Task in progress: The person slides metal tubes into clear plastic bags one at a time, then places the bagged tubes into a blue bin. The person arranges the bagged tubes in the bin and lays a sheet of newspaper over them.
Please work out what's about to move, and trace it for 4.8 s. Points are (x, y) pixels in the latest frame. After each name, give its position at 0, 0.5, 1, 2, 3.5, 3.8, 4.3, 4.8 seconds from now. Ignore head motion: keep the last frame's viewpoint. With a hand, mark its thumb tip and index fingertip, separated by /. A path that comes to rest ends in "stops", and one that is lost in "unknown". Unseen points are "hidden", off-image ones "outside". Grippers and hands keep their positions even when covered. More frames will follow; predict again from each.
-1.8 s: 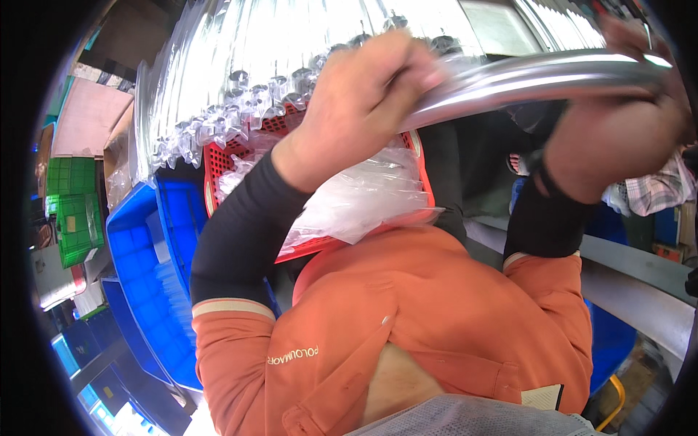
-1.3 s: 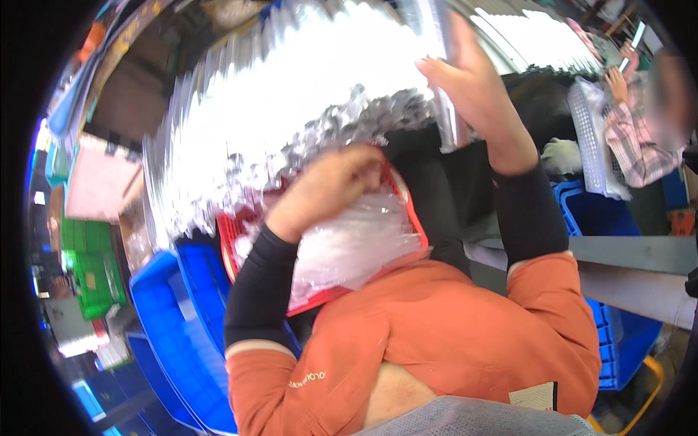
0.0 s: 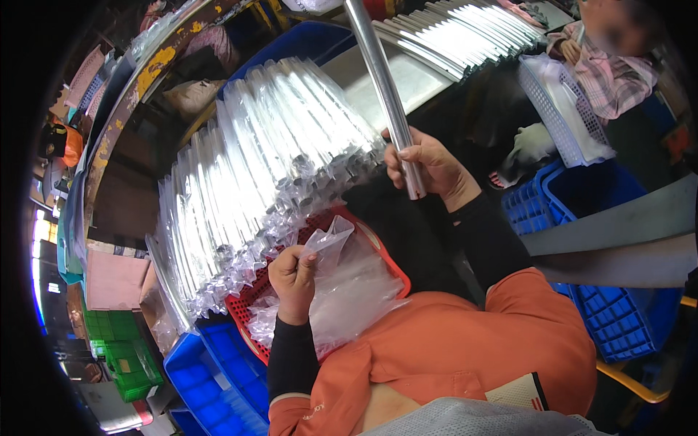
shiny metal tube: (384, 87) (367, 130) (370, 198) (277, 130) hidden hidden hidden hidden
clear plastic bag: (333, 259) (343, 280) (338, 297) (280, 135) hidden hidden hidden hidden
shiny metal tube: hidden hidden hidden hidden (401, 115) (370, 116) (407, 151) (285, 199)
clear plastic bag: hidden hidden hidden hidden (332, 281) (331, 287) (330, 275) (287, 214)
left hand: (313, 248)/(312, 256) (333, 273)/(317, 258) (335, 266)/(328, 254) (327, 300)/(322, 287) (334, 288)/(324, 281) (333, 293)/(321, 284) (324, 266)/(322, 259) (110, 200)/(128, 146)
right hand: (400, 139)/(391, 131) (350, 138)/(346, 109) (359, 146)/(365, 96) (270, 137)/(274, 110) (380, 61)/(354, 44) (329, 100)/(315, 65) (396, 89)/(380, 23) (335, 251)/(318, 196)

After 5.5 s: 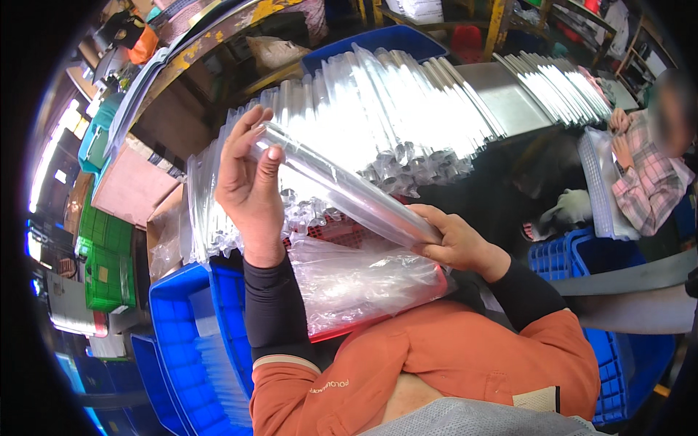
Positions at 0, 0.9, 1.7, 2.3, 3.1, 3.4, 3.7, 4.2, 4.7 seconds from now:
shiny metal tube: (344, 185) (369, 129) hidden hidden hidden hidden hidden hidden hidden
clear plastic bag: (347, 191) (370, 134) hidden hidden hidden hidden hidden hidden hidden
shiny metal tube: hidden (488, 94) (491, 116) (489, 116) (508, 98) (550, 152) (480, 178) (509, 186) (442, 153)
clear plastic bag: hidden hidden (383, 256) (377, 247) (381, 257) (391, 265) (390, 270) (392, 266) (436, 159)
left hand: (282, 149)/(265, 126) (389, 257)/(387, 247) (382, 249)/(377, 252) (367, 235)/(373, 237) (372, 250)/(368, 253) (386, 261)/(378, 260) (396, 265)/(380, 253) (398, 241)/(403, 232) (405, 26)/(401, 22)
right hand: (419, 247)/(406, 207) (374, 143)/(367, 109) (514, 144)/(506, 149) (503, 156)/(501, 161) (519, 148)/(505, 146) (558, 117)/(548, 128) (468, 164)/(475, 139) (595, 124)/(573, 109) (399, 242)/(404, 197)

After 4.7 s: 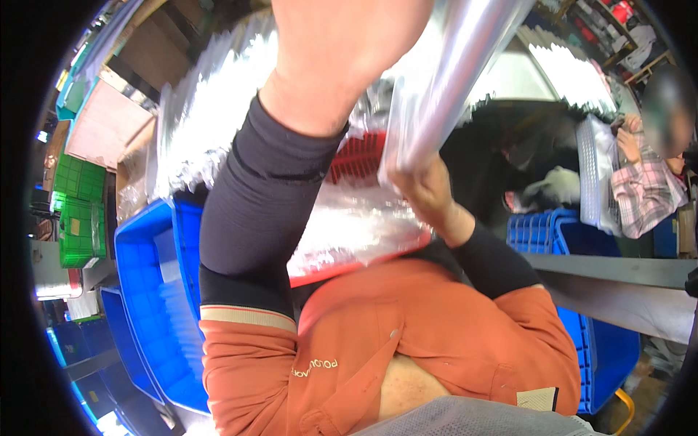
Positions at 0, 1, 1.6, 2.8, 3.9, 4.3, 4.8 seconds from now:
shiny metal tube: hidden (465, 48) (534, 85) (418, 50) hidden hidden hidden
clear plastic bag: hidden (375, 173) (399, 192) (419, 57) hidden hidden hidden
shiny metal tube: hidden hidden hidden hidden (520, 68) (530, 112) (455, 84)
clear plastic bag: hidden hidden hidden hidden (400, 168) (434, 149) (454, 94)
right hand: (385, 175)/(396, 126) (473, 72)/(478, 59) (546, 55)/(534, 34) (410, 22)/outside (537, 39)/(535, 16) (588, 68)/(589, 37) (435, 49)/outside

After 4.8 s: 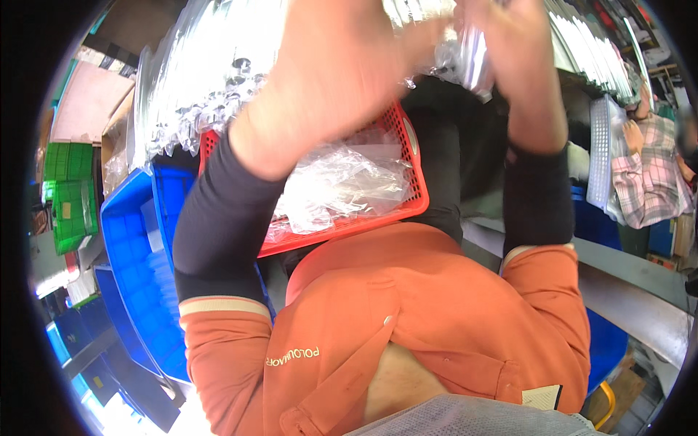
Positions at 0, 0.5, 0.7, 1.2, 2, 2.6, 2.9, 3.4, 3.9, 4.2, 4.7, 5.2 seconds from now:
shiny metal tube: (474, 27) outside hidden hidden hidden hidden hidden hidden hidden hidden hidden hidden
clear plastic bag: (472, 38) outside hidden hidden hidden hidden hidden hidden hidden hidden hidden hidden
shiny metal tube: hidden (475, 5) (473, 5) (546, 13) (585, 42) (562, 80) (445, 47) (446, 14) hidden hidden hidden hidden
clear plastic bag: hidden (386, 128) (354, 88) (381, 121) (382, 142) (426, 100) (439, 55) (445, 23) hidden hidden hidden hidden
clear plastic bag: hidden hidden hidden hidden hidden hidden hidden (375, 156) (361, 123) (361, 126) (336, 116) (330, 118)
left hand: (410, 40)/(414, 11) (370, 101)/(370, 98) (340, 69)/(342, 85) (362, 102)/(358, 103) (371, 134)/(373, 124) (444, 66)/(436, 60) outside (370, 150)/(363, 144) (348, 113)/(342, 119) (343, 112)/(338, 124) (331, 101)/(334, 90) (322, 103)/(327, 94)
right hand: outside outside outside (555, 0)/outside (601, 9)/outside unknown

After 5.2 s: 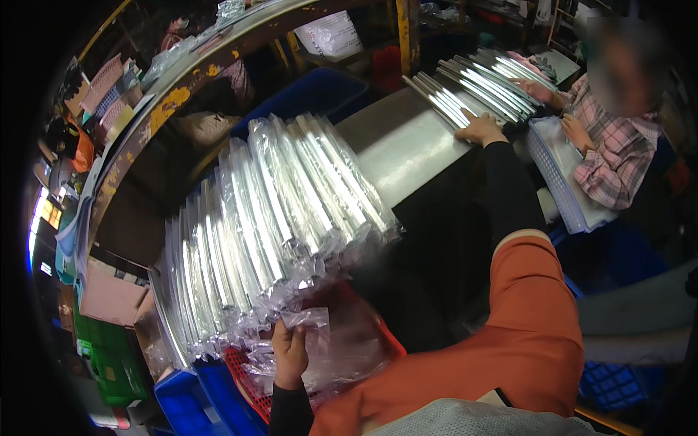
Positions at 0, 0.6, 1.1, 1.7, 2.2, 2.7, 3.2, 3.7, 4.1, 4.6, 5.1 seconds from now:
shiny metal tube: (456, 102) (417, 153) (376, 278) (354, 338) (380, 311) (362, 217) (324, 169) hidden hidden hidden hidden
clear plastic bag: (311, 332) (337, 351) (344, 370) (337, 365) (337, 357) (365, 228) (327, 175) hidden hidden hidden hidden
shiny metal tube: (443, 102) (381, 220) (381, 220) (381, 220) (381, 220) (381, 220) (381, 220) (399, 185) (417, 259) (367, 341) (286, 391)
clear plastic bag: hidden hidden hidden hidden hidden hidden hidden (342, 333) (347, 354) (339, 360) (309, 347)
shiny metal tube: (431, 104) (391, 189) (391, 189) (391, 189) (391, 189) (391, 189) (391, 189) (391, 189) hidden hidden hidden
left hand: (301, 325)/(301, 315) (319, 350)/(321, 345) (347, 374)/(327, 350) (343, 363)/(327, 340) (318, 346)/(317, 329) (327, 339)/(320, 323) (351, 346)/(347, 340) (316, 326)/(316, 321) (322, 351)/(318, 349) (337, 350)/(327, 339) (191, 322)/(216, 287)
right hand: (458, 136)/(466, 108) (431, 190)/(421, 178) (361, 241)/(344, 195) (335, 336)/(322, 299) (422, 339)/(418, 274) (356, 276)/(359, 205) (325, 177)/(335, 145) (410, 190)/(413, 182) (428, 183)/(421, 183) (374, 309)/(370, 259) (338, 352)/(332, 302)

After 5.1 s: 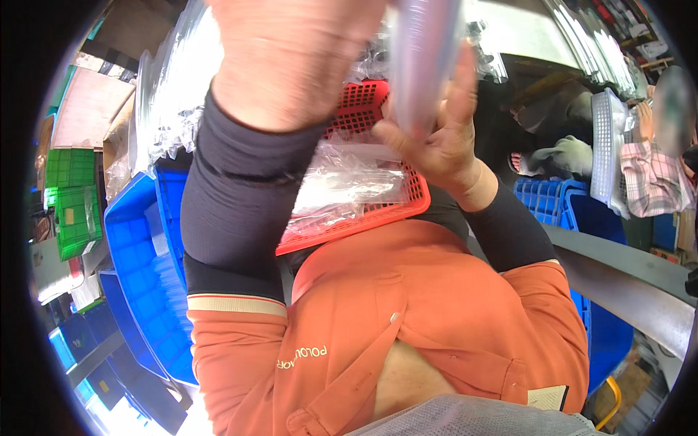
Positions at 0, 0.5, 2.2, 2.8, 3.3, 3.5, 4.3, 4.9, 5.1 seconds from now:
shiny metal tube: (425, 44) outside hidden hidden hidden hidden hidden hidden hidden
clear plastic bag: (423, 54) outside hidden hidden hidden hidden hidden hidden hidden
shiny metal tube: hidden hidden (412, 53) outside hidden hidden hidden hidden hidden
clear plastic bag: hidden (365, 149) (407, 65) outside hidden hidden hidden hidden hidden
clear plastic bag: hidden hidden hidden (387, 135) (382, 107) (389, 94) (351, 110) (379, 145) (390, 154)
shiny metal tube: hidden hidden hidden hidden hidden hidden (559, 24) (562, 4) (597, 50)
shiny metal tube: hidden hidden hidden hidden hidden hidden (556, 17) (530, 19) (530, 19)
shiny metal tube: hidden hidden hidden hidden hidden hidden (549, 9) (519, 13) (519, 13)
right hand: (404, 119)/(447, 42) outside (373, 140)/(446, 44) outside (407, 83)/(407, 65) (414, 78)/(417, 59) (552, 53)/(566, 42) (556, 50)/(544, 39) (609, 39)/(585, 4)

